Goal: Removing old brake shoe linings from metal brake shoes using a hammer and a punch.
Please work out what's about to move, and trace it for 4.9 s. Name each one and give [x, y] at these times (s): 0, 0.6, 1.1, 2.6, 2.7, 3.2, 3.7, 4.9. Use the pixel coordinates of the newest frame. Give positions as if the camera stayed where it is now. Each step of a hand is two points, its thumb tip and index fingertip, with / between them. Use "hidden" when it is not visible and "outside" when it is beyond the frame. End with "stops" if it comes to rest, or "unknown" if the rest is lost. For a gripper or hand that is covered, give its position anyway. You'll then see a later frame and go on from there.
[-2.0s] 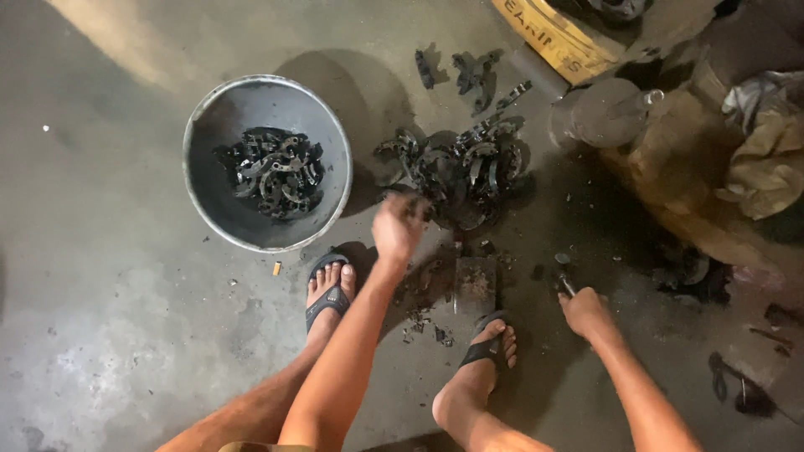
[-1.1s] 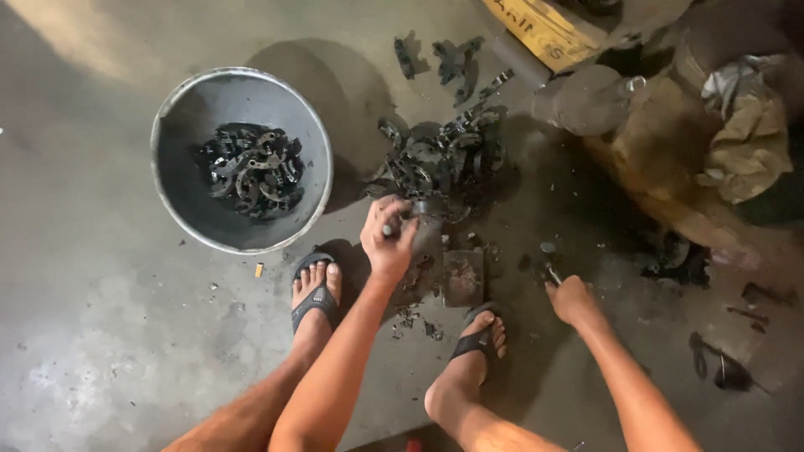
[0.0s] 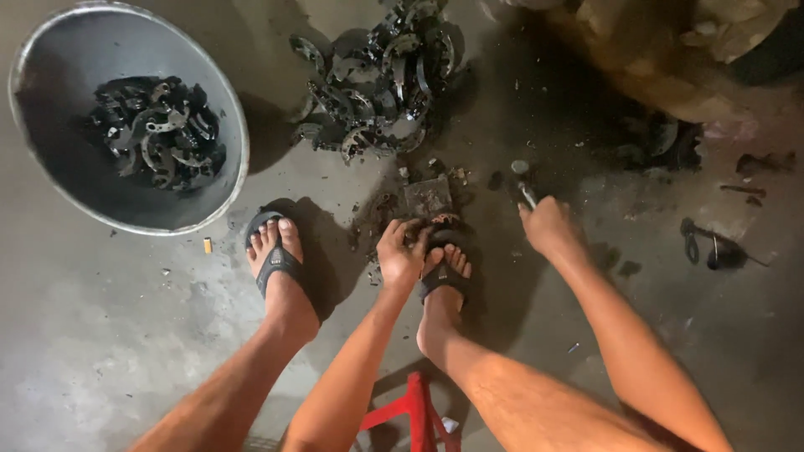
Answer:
metal hammer: [526, 190] [471, 241] [467, 234] [462, 220] [465, 225] [448, 231] [455, 239] [460, 227]
left hand: [422, 227]/[419, 228] [429, 226]/[421, 225] [417, 237]/[413, 225] [417, 236]/[414, 244] stops
right hand: [522, 210]/[539, 222] [464, 254]/[479, 265] [459, 257]/[477, 265] [465, 243]/[481, 244] [462, 244]/[477, 257] [450, 256]/[468, 250] [449, 249]/[466, 248] [460, 249]/[475, 257]

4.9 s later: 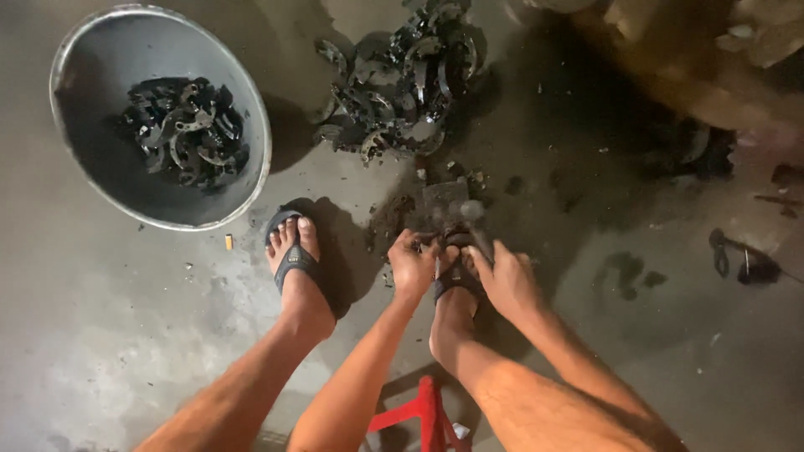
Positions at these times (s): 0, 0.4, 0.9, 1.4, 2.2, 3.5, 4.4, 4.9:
metal hammer: [477, 230] [490, 237] [539, 230] [535, 233] [455, 218] [486, 219] [493, 233] [490, 244]
steel punch: [422, 244] [422, 239] [409, 203] [405, 214] [399, 234] [412, 230] [426, 237] [424, 244]
curved brake shoe: [454, 230] [454, 230] [454, 222] [454, 214] [461, 218] [461, 218] [455, 224] [450, 230]
left hand: [436, 239]/[432, 241] [437, 237]/[433, 234] [453, 229]/[448, 219] [448, 228]/[420, 213] [392, 240]/[404, 231] [426, 223]/[423, 224] [433, 236]/[431, 218] [435, 240]/[429, 225]
right hand: [477, 251]/[491, 260] [486, 255]/[493, 272] [527, 254]/[541, 263] [527, 255]/[537, 267] [455, 238]/[468, 247] [482, 229]/[491, 250] [487, 251]/[500, 261] [482, 258]/[498, 270]

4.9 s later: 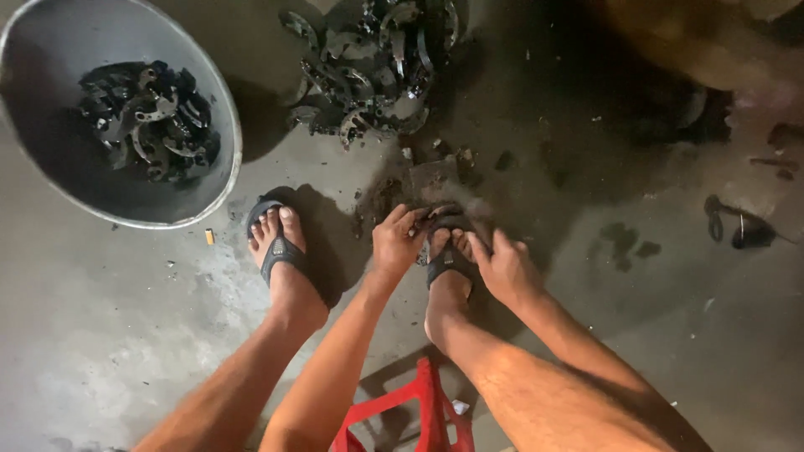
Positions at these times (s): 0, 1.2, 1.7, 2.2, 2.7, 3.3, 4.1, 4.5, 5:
metal hammer: [481, 226] [464, 219] [448, 219] [453, 220] [557, 198] [551, 182] [549, 183] [561, 173] [553, 187]
steel punch: [415, 229] [414, 232] [410, 238] [372, 223] [419, 196] [443, 201] [417, 220] [421, 215] [428, 207]
curved brake shoe: [442, 210] [442, 210] [451, 202] [460, 193] [469, 184] [458, 192] [442, 212] [439, 205] [447, 207]
left hand: [425, 224]/[418, 209] [425, 225]/[420, 227] [422, 227]/[418, 224] [379, 213]/[382, 213] [473, 189]/[480, 182] [453, 201]/[450, 187] [418, 226]/[414, 211] [409, 192]/[416, 176] [439, 205]/[437, 199]
right hand: [474, 241]/[491, 252] [464, 239]/[480, 239] [456, 246]/[473, 235] [454, 248]/[471, 240] [544, 215]/[560, 222] [549, 211]/[563, 211] [549, 207]/[563, 218] [554, 205]/[573, 213] [548, 206]/[561, 217]

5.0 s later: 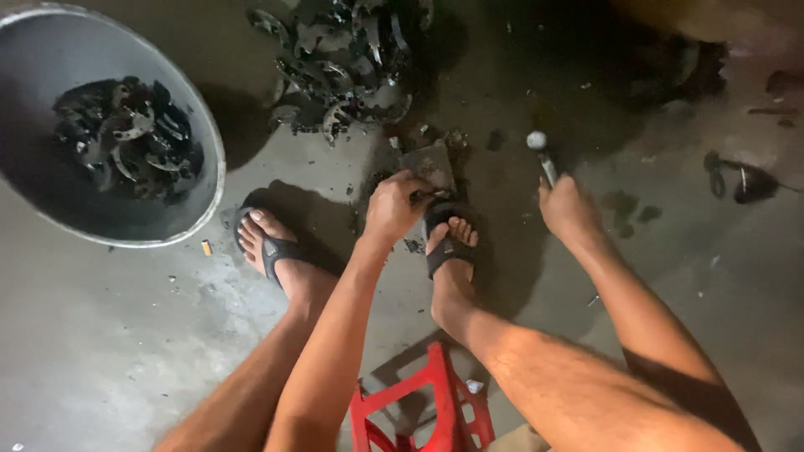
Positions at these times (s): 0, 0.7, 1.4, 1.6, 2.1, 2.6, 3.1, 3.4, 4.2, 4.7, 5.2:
metal hammer: [546, 163] [553, 138] [557, 146] [554, 156] [547, 175] [538, 184] [545, 190] [553, 189] [547, 203] [549, 212] [556, 233]
steel punch: [421, 197] [431, 177] [445, 151] [468, 168] [475, 170] [469, 171] [481, 184] [481, 184] [483, 189] [488, 194] [491, 202]
left hand: [431, 195]/[429, 189] [411, 170]/[407, 153] [457, 157]/[457, 133] [486, 171]/[469, 175] [498, 175]/[484, 173] [485, 182]/[470, 177] [489, 186]/[495, 177] [486, 187]/[495, 180] [487, 191]/[499, 185] [494, 195]/[501, 189] [493, 206]/[498, 205]
right hand: [543, 184]/[557, 193] [551, 168]/[567, 172] [553, 171]/[559, 188] [546, 174]/[551, 200] [535, 194]/[543, 227] [526, 200]/[539, 232] [537, 210]/[544, 240] [543, 210]/[545, 231] [543, 220]/[548, 254] [541, 233]/[547, 262] [546, 243]/[542, 269]

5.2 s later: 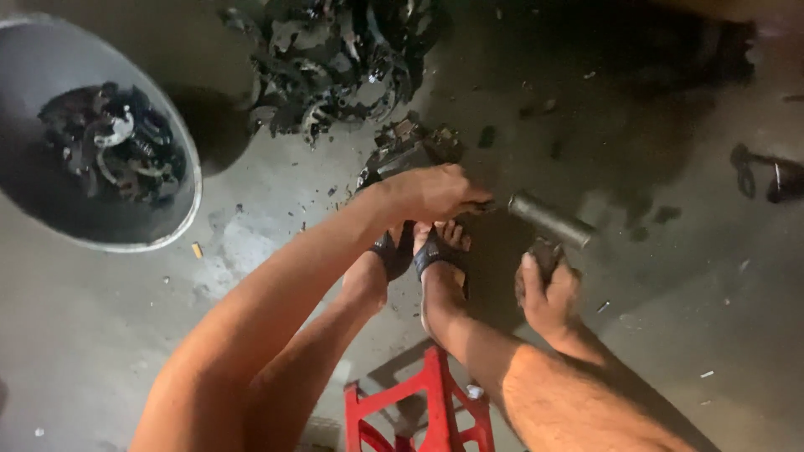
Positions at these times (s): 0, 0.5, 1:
metal hammer: [546, 239] [528, 229] [547, 223]

